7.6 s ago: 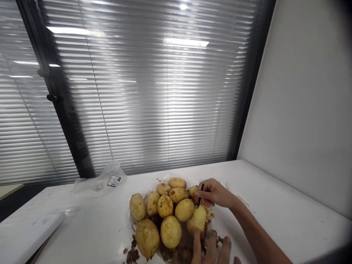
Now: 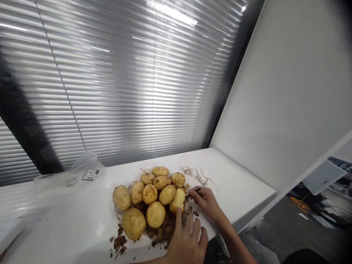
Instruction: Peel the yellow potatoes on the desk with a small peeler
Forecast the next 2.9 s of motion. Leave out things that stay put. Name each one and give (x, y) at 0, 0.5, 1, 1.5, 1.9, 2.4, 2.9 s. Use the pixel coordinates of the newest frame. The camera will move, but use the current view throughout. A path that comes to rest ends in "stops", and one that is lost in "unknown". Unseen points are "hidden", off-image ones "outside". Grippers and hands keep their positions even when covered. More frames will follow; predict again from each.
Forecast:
small black peeler: (193, 193) (195, 197) (197, 194) (196, 200) (195, 199) (197, 195) (197, 193)

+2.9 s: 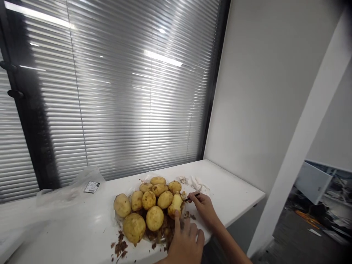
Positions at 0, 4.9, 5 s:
small black peeler: (192, 197) (185, 194) (186, 195)

